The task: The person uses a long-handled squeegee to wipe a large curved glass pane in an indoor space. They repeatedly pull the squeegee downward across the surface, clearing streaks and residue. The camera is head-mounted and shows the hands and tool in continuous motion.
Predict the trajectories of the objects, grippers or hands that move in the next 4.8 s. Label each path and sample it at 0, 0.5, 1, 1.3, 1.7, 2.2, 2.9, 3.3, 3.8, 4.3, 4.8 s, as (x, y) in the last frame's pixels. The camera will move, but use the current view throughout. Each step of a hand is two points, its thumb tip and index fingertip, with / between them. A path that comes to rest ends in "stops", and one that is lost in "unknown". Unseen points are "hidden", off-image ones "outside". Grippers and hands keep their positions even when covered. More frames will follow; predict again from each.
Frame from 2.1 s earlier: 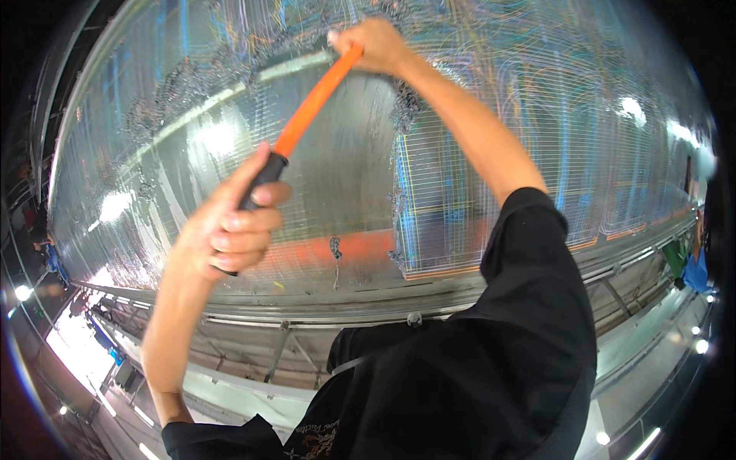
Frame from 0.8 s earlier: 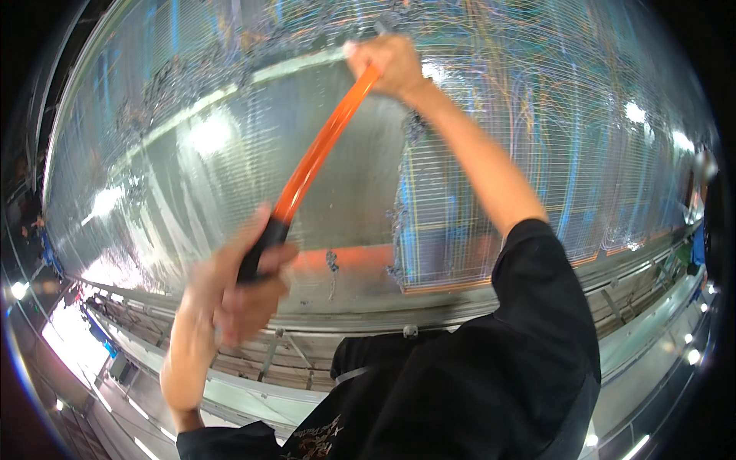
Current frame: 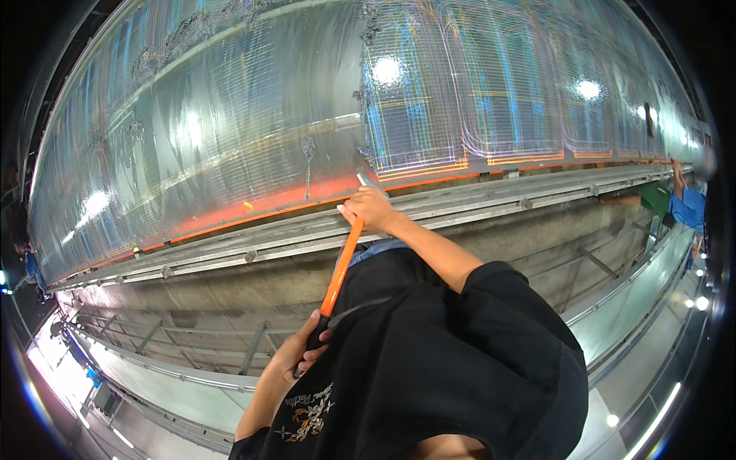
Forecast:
orange long-handled scraper squeegee: (340, 270) (325, 210) (306, 8) (295, 94) (343, 266) (313, 138) (295, 134) (322, 265) (319, 50) (299, 201) (359, 269)
left hand: (316, 311)/(321, 341) (293, 244)/(298, 291) (267, 4)/(275, 1) (257, 120)/(264, 128) (318, 324)/(325, 351) (275, 173)/(282, 207) (262, 174)/(271, 197) (301, 320)/(314, 348) (283, 66)/(286, 80) (273, 250)/(283, 277) (334, 316)/(344, 349)
right hand: (340, 211)/(357, 215) (325, 165)/(342, 171) outside/(333, 1) (297, 61)/(318, 72) (332, 222)/(348, 223) (309, 100)/(328, 106) (293, 95)/(315, 101) (307, 222)/(323, 221) (324, 17)/(343, 26) (290, 153)/(311, 153) (348, 216)/(362, 218)

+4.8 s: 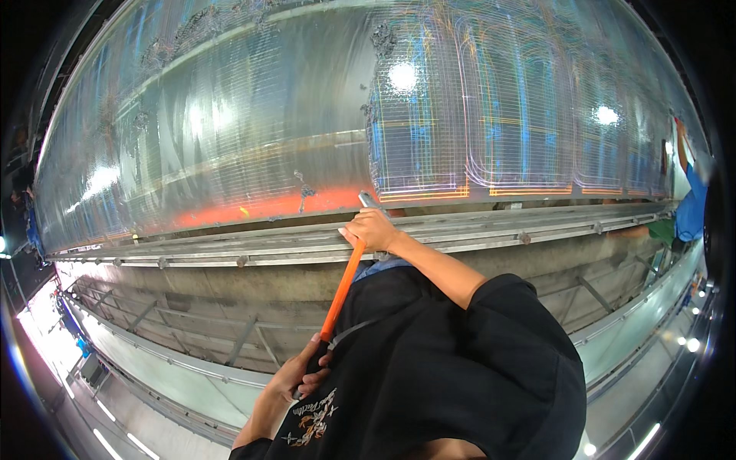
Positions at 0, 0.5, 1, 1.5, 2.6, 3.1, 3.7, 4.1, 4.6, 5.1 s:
orange long-handled scraper squeegee: (344, 289) (326, 194) (321, 26) (311, 258) (323, 52) (301, 178) (350, 282) (316, 180) (348, 30) (310, 252)
left hand: (314, 334)/(320, 365) (283, 226)/(280, 283) (275, 28)/(280, 24) (280, 301)/(285, 335) (281, 48)/(271, 76) (263, 219)/(270, 248) (325, 323)/(323, 357) (272, 208)/(263, 256) (328, 15)/(323, 33) (277, 299)/(283, 329)
right hand: (341, 233)/(355, 236) (326, 158)/(342, 165) outside/(360, 9) (313, 206)/(329, 207) (334, 27)/(353, 39) (306, 130)/(326, 134) (349, 227)/(367, 229) (330, 132)/(349, 141) outside/(381, 3) (317, 226)/(325, 208)

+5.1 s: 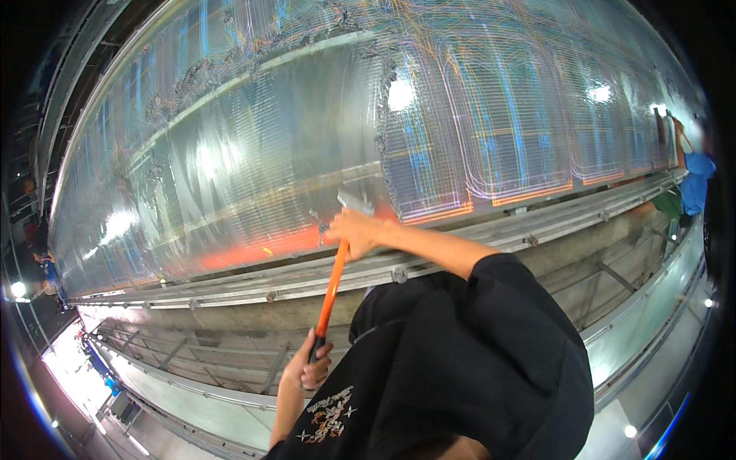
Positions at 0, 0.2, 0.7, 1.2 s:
orange long-handled scraper squeegee: (333, 283) (346, 310) (325, 143) (329, 188)
left hand: (309, 328)/(317, 354) (325, 353)/(333, 378) (297, 161)/(298, 199) (307, 217)/(317, 245)
right hand: (336, 258)/(341, 241) (338, 299)/(350, 288) (319, 110)/(334, 114) (318, 151)/(337, 153)

